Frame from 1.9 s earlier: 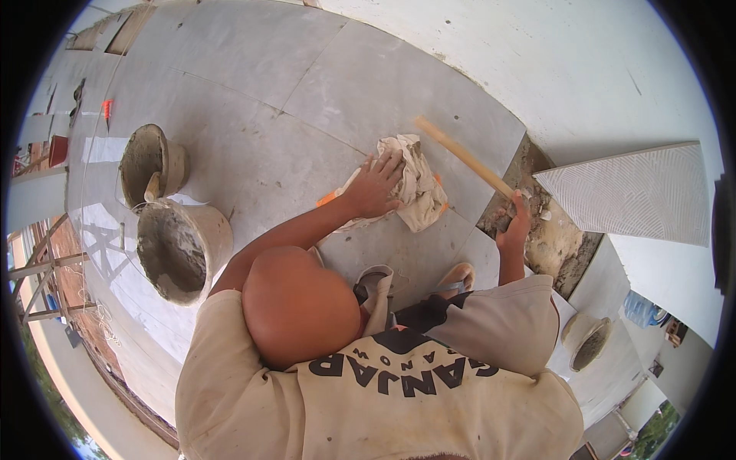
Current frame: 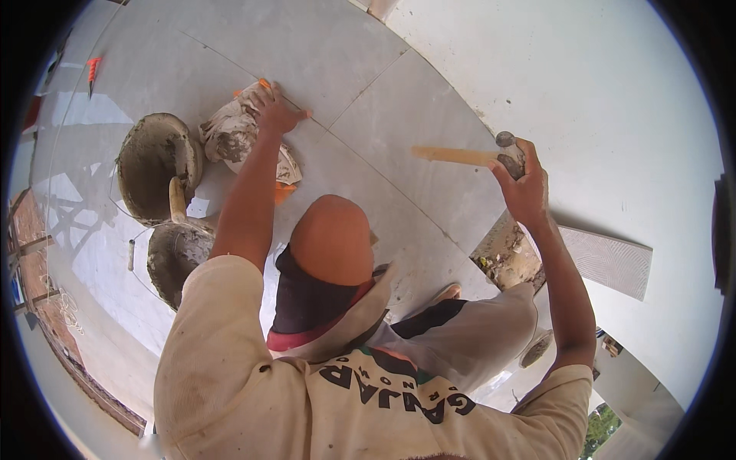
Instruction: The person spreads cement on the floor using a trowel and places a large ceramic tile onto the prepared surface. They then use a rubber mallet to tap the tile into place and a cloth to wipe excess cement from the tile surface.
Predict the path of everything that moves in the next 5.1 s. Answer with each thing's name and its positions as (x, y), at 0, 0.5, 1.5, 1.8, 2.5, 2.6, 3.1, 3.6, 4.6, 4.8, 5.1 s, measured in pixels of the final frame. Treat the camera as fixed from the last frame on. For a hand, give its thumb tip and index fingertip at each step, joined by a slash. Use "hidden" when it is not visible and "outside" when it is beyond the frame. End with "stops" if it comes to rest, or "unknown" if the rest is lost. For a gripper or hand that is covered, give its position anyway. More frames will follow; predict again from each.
wooden-handled hammer: (471, 158) (398, 112) (382, 97) (423, 102) (472, 91) (470, 87) (472, 84) (471, 80) (483, 66) (474, 68) (466, 70)
stained white and orange cloth: (247, 138) (241, 126) (243, 107) (249, 101) (262, 96) stops
left hand: (311, 114)/(274, 83) (311, 118)/(270, 85) (310, 124)/(266, 89) (308, 124)/(266, 89) (401, 112)/(390, 79) stops
right hand: (494, 165)/(512, 144) (413, 118)/(430, 92) (399, 105)/(418, 88) (438, 113)/(459, 104) (484, 108)/(506, 108) (480, 104)/(504, 104) (478, 101)/(504, 95) (480, 91)/(501, 84) (488, 68)/(505, 61) (483, 70)/(501, 63) (474, 74)/(493, 64)

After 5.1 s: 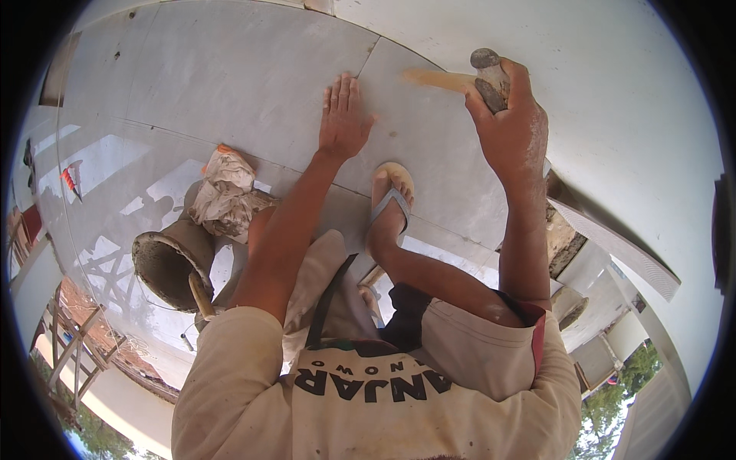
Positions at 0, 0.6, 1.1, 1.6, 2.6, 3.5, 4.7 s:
wooden-handled hammer: (458, 83) (383, 121) (355, 145) (371, 158) (338, 162) (414, 141) (458, 112)
left hand: (372, 111)/(350, 79) (303, 110)/(280, 93) (307, 154)/(277, 114) (312, 166)/(279, 111) unknown
right hand: (470, 90)/(498, 64) (402, 140)/(416, 91) (372, 161)/(378, 113) (389, 169)/(407, 123) (361, 183)/(370, 144) (438, 154)/(467, 129) (470, 129)/(502, 115)

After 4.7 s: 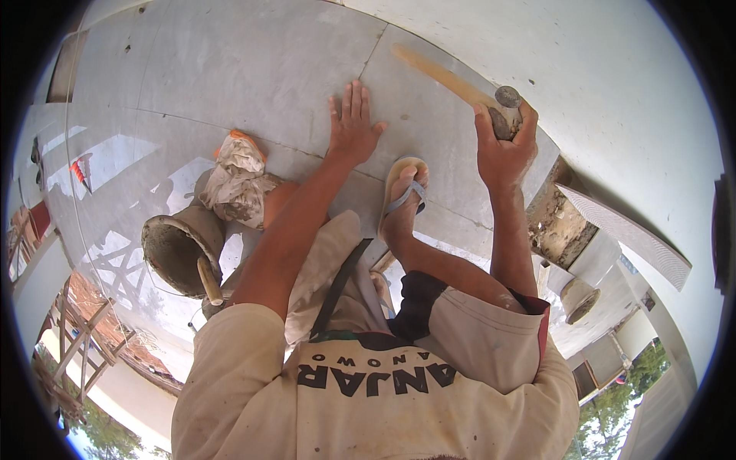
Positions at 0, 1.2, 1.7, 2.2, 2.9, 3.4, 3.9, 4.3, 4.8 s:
wooden-handled hammer: (465, 91) (475, 102) (508, 158) (505, 178) (496, 178) (509, 183) (520, 199) (518, 213) (527, 232)
stained white and orange cloth: (238, 181) (233, 182) (252, 198) (272, 204) (384, 260) (367, 220) (347, 164) (377, 90) (431, 141)
left hand: (383, 123)/(361, 89) (273, 147)/(233, 134) (262, 143)/(231, 132) (286, 137)/(265, 120) (398, 215)/(395, 193) (356, 190)/(334, 176) (328, 123)/(312, 117) (368, 44)/(348, 37) (436, 103)/(419, 73)
right hand: (477, 106)/(507, 94) (500, 123)/(526, 118) (530, 199)/(554, 193) (527, 227)/(543, 215) (536, 235)/(547, 221) (541, 235)/(556, 224) (548, 242)/(554, 236) (545, 251)/(553, 244) (553, 276)/(555, 274)

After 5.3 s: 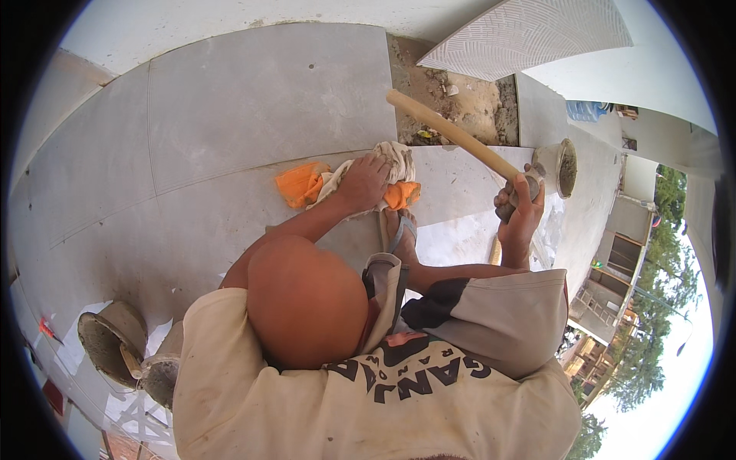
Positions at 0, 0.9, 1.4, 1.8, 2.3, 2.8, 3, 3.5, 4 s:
wooden-handled hammer: (471, 145) (444, 178) (396, 189) (399, 192) (411, 190) stops
stained white and orange cloth: (354, 182) (266, 228) (271, 243) stops
long metal straightedge: hidden (523, 216) (523, 216) (523, 216) (528, 219) (477, 194) (453, 178) (385, 131) (291, 137)
left hand: (385, 180)/(383, 160) (264, 239)/(249, 227) (386, 119)/(370, 100) (464, 145)/(462, 127) (470, 164)/(477, 153) (435, 137)/(441, 130) (388, 119)/(391, 110) (422, 160)/(433, 137) (230, 151)/(234, 127)
right hand: (521, 176)/(526, 167) (473, 170)/(471, 170) (425, 190)/(426, 177) (426, 195)/(426, 175) (468, 192)/(465, 187) (514, 237)/(522, 221) (508, 229)/(512, 217) (497, 199)/(495, 176) (499, 193)/(497, 173)

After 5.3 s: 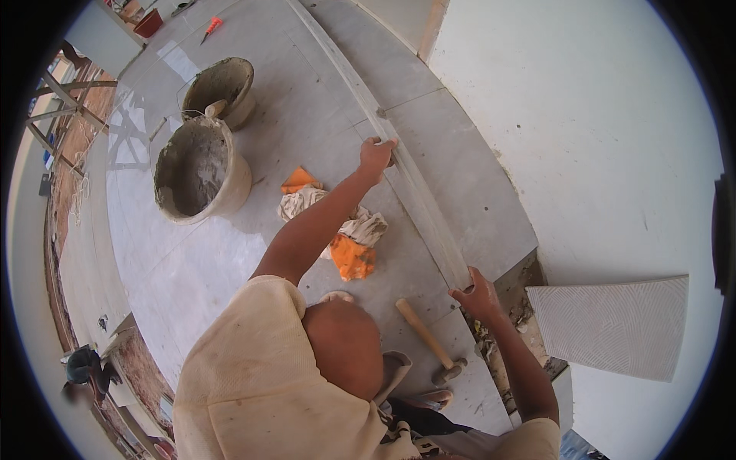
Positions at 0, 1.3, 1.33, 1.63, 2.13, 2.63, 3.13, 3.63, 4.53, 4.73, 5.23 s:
long metal straightedge: (385, 132) (373, 105) (373, 105) (378, 108) (329, 45) (329, 45) (329, 45) (335, 56) (310, 51) (317, 65) (297, 88)
left hand: (397, 140)/(383, 140) (310, 112)/(291, 104) (306, 109)/(287, 101) stops
right hand: (455, 287)/(468, 264) (458, 188)/(466, 175) (451, 181)/(459, 168) (393, 142)/(398, 131) (306, 78)/(313, 63) (279, 56)/(289, 42) (277, 55)/(284, 44) (358, 97)/(372, 79) (332, 97)/(338, 91) (353, 122)/(362, 117) (434, 260)/(444, 258)

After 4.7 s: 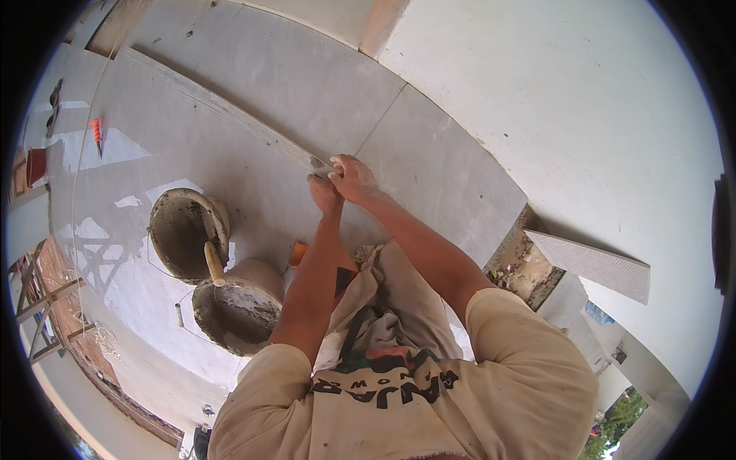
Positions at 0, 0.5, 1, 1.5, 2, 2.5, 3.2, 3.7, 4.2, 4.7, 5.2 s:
long metal straightedge: (247, 121) (236, 144) (214, 144) stops
pale bucket of wet cement: (238, 310) (238, 310) (238, 310) (238, 310) (238, 310) (235, 284) (242, 287) (221, 309) (206, 330) (195, 327) (195, 327)
wooden-handled cement trowel: (212, 253) (212, 253) (212, 253) (212, 253) (212, 253) (212, 253) (205, 241) (194, 261) (299, 238) (397, 202) (384, 195)
left hand: (342, 170)/(319, 176) (247, 142)/(228, 151) (295, 180)/(279, 167) (284, 251)/(268, 236) (274, 291)/(261, 282) (200, 316)/(186, 325) (201, 318)/(209, 317) (194, 348)/(201, 346) (180, 352)/(170, 356) (319, 210)/(310, 189) (330, 204)/(328, 197)
right hand: (332, 174)/(334, 158) (449, 247)/(455, 239) (435, 263)/(440, 256) (451, 296)/(455, 288) (448, 307)/(452, 299) (413, 222)/(416, 209) (208, 264)/(211, 227) (241, 271)/(227, 240) (342, 257)/(340, 233) (416, 222)/(420, 210) (406, 221)/(412, 202)

